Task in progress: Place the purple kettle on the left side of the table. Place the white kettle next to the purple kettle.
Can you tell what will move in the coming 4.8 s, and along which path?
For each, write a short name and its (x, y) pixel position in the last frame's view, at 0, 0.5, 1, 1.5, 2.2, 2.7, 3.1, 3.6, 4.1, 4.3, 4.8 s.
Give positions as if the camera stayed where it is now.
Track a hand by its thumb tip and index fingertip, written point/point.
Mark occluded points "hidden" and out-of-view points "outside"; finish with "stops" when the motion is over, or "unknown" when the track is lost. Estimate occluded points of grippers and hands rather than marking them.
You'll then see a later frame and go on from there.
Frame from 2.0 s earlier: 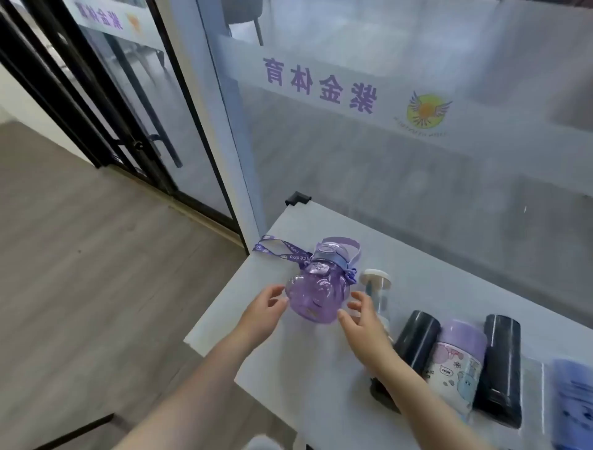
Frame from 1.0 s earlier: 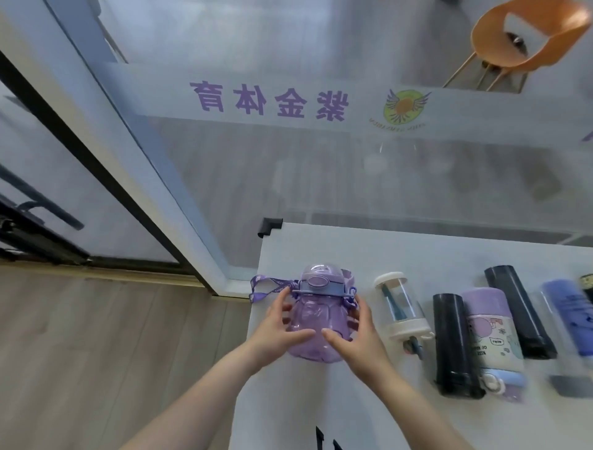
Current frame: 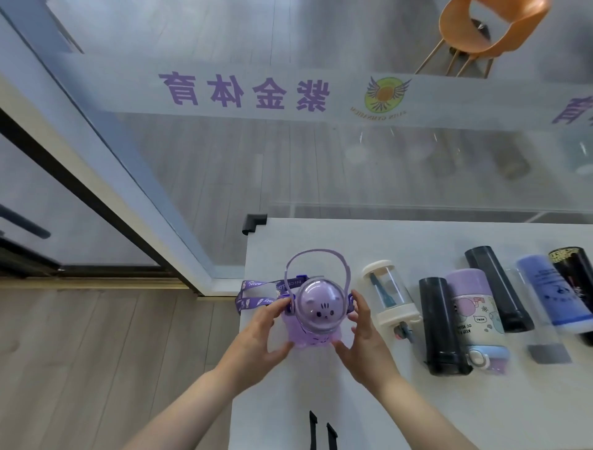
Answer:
translucent purple kettle with handle and strap: (317, 313) (311, 304) (289, 244) (279, 219) stops
white-lidded clear kettle with straw: (391, 296) (391, 296) (391, 296) (391, 296) (391, 296) (393, 295) (392, 293) (394, 295) (396, 309) (393, 305) (378, 280)
left hand: (294, 342)/(290, 298) (314, 328)/(285, 274) (289, 253)/(270, 214) (276, 223)/(258, 191) (275, 221)/(251, 192) (339, 305)/(331, 280) (406, 338)/(385, 296) (391, 340)/(393, 305) (408, 339)/(396, 304) (406, 331)/(398, 292) (386, 298)/(368, 262)
right hand: (329, 339)/(353, 290) (310, 331)/(335, 280) (283, 256)/(312, 224) (269, 228)/(298, 202) (306, 244)/(323, 213) (409, 338)/(423, 306) (412, 340)/(426, 307) (414, 329)/(419, 308) (413, 329)/(418, 308) (407, 320)/(409, 296) (388, 313)/(397, 267)

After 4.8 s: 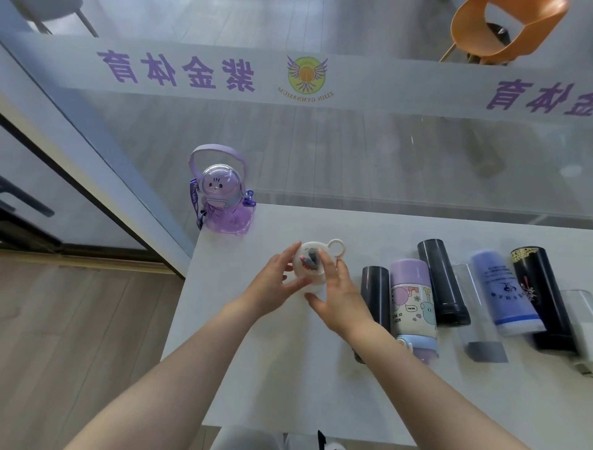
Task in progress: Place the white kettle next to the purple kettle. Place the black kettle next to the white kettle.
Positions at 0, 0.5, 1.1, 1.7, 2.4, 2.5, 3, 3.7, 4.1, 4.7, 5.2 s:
white-lidded clear kettle with straw: (312, 263) (307, 251) (282, 207) stops
black flip-lid bottle: (376, 300) (376, 300) (376, 300) (376, 300) (376, 315) (375, 316) (354, 321) (366, 292) (364, 283) (349, 249) (338, 223)
left hand: (309, 277)/(299, 242) (259, 316)/(243, 266) (258, 326)/(243, 268) (257, 327)/(243, 265) (257, 321)/(242, 281) (256, 321)/(242, 287) (252, 319)/(243, 291) (252, 319)/(242, 292) (252, 319)/(242, 292) (249, 320)/(243, 294) (247, 321)/(243, 295)
right hand: (307, 291)/(320, 247) (307, 268)/(319, 234) (282, 219)/(289, 188) (287, 221)/(295, 187) (399, 327)/(368, 302) (398, 330)/(363, 301) (359, 360)/(351, 314) (349, 308)/(362, 291) (347, 309)/(364, 278) (339, 270)/(354, 243) (324, 245)/(339, 224)

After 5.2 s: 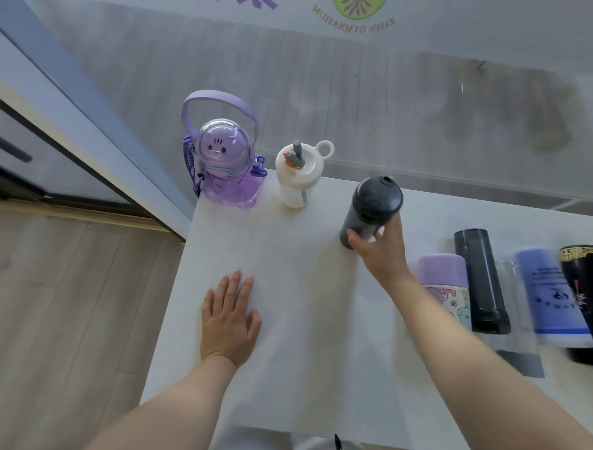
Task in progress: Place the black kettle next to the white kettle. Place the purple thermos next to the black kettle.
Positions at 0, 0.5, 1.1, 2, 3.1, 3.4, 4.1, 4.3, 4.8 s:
black flip-lid bottle: (372, 210) (365, 169) stops
purple cartoon-print thermos: (447, 297) (447, 297) (447, 297) (446, 314) (436, 317) (443, 321) (455, 308) (447, 295) (437, 240)
right hand: (349, 233)/(370, 209) (348, 196)/(362, 172) (394, 254)/(398, 220) (423, 357)/(467, 325) (439, 318)/(431, 289) (445, 312)/(443, 287) (410, 315)/(458, 298) (405, 301)/(448, 289) (401, 254)/(436, 234)

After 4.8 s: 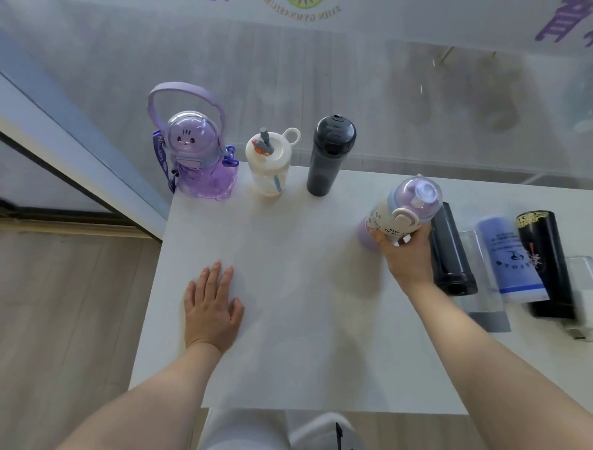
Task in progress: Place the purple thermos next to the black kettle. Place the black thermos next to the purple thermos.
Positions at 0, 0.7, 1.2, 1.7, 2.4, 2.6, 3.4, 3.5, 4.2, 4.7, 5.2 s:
purple cartoon-print thermos: (401, 212) (388, 163) stops
black flip-lid bottle: (450, 251) (450, 251) (450, 251) (450, 251) (450, 251) (450, 251) (440, 248) (437, 248) (462, 241) (469, 226) (439, 227)
left hand: (234, 300)/(228, 271) (234, 300)/(228, 270) (234, 300)/(228, 271) (233, 300)/(228, 272) (269, 296)/(259, 267) (321, 295)/(306, 265) (348, 296)/(335, 271) stops
right hand: (370, 228)/(402, 208) (363, 184)/(391, 161) (369, 187)/(383, 164) (380, 214)/(402, 194) (461, 294)/(482, 274) (448, 297)/(478, 272) (441, 295)/(445, 262) (440, 293)/(440, 264) (473, 273)/(490, 237) (491, 237)/(488, 204) (450, 232)/(446, 198)

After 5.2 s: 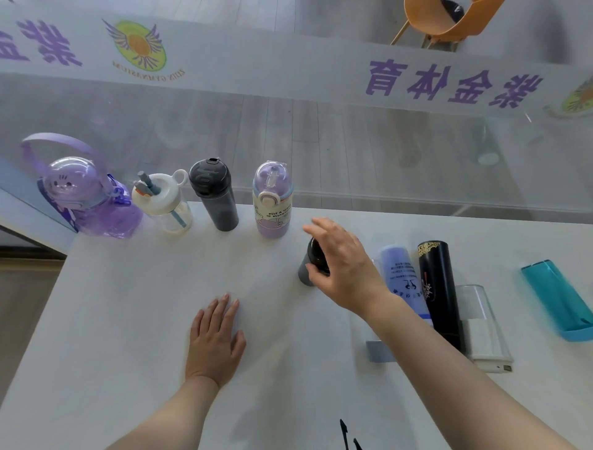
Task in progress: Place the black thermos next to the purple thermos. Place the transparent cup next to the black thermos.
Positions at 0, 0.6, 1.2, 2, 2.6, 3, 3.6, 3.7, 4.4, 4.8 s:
black flip-lid bottle: (314, 261) (322, 242) (319, 196) (325, 196) stops
transparent cup with gray lid: (375, 334) (375, 334) (375, 334) (375, 334) (368, 309) (347, 302) (371, 259) (375, 246) (367, 198) (366, 199)
right hand: (312, 267)/(307, 234) (315, 249)/(317, 221) (313, 195)/(315, 170) (365, 264)/(361, 244) (388, 321)/(351, 300) (349, 314)/(355, 276) (353, 273)/(376, 258) (356, 260)/(379, 248) (350, 216)/(371, 207) (357, 234)/(381, 212)

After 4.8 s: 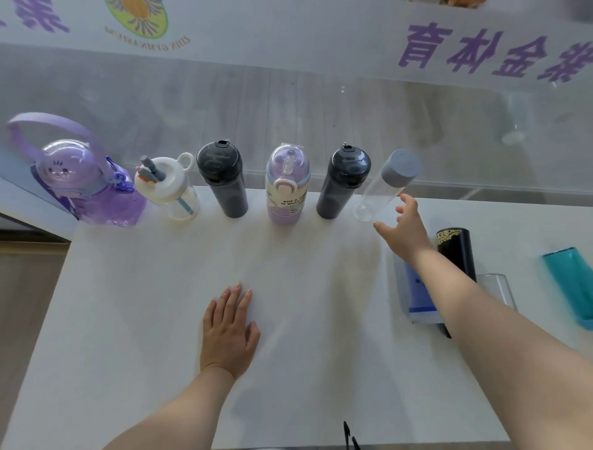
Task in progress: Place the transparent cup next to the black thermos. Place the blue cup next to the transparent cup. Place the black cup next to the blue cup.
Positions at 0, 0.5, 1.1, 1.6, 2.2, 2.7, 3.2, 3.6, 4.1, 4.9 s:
blue cup with white lid: (420, 289) (438, 296) (462, 289) (489, 277) (492, 260) (457, 247) (439, 203) (426, 187) (437, 186) (428, 187)
left hand: (251, 325)/(247, 297) (249, 326)/(246, 295) (296, 313)/(292, 284) (324, 312)/(314, 285) stops
right hand: (375, 222)/(401, 198) (420, 311)/(443, 279) (412, 315)/(446, 283) (444, 305)/(469, 266) (464, 276)/(475, 235) (435, 257)/(442, 226) (431, 205)/(441, 173) (426, 185)/(435, 156) (453, 187)/(462, 159) (477, 306)/(435, 283)

